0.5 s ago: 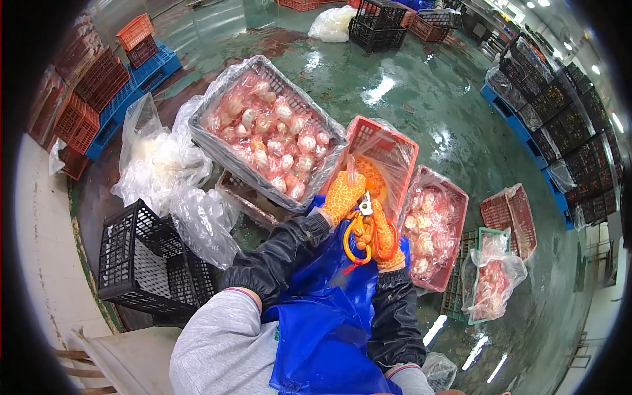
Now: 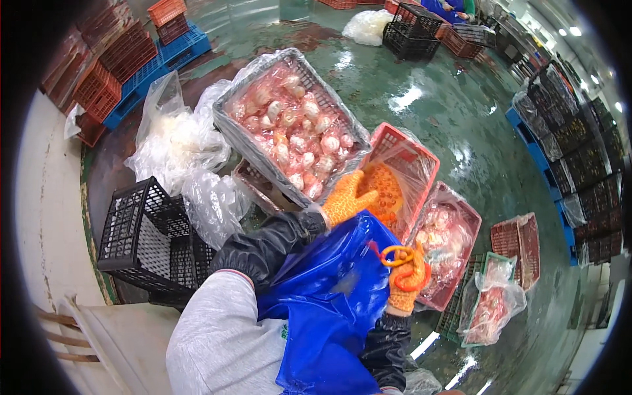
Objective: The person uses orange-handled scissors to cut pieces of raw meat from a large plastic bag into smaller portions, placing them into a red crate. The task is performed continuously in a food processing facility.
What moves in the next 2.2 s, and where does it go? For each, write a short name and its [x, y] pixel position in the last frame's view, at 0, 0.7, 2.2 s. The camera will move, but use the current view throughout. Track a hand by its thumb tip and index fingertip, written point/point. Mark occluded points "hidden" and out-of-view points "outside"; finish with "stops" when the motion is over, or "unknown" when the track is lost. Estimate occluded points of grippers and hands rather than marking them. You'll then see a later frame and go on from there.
orange-handled scissors: [405, 264] [401, 273] [399, 251]
small plastic-wrapped meat piece: hidden [310, 143] [395, 226]
left hand: [372, 193]/[361, 176] [325, 146]/[322, 146] [395, 229]/[391, 242]
right hand: [421, 253]/[416, 241] [416, 261]/[413, 250] [399, 234]/[405, 224]

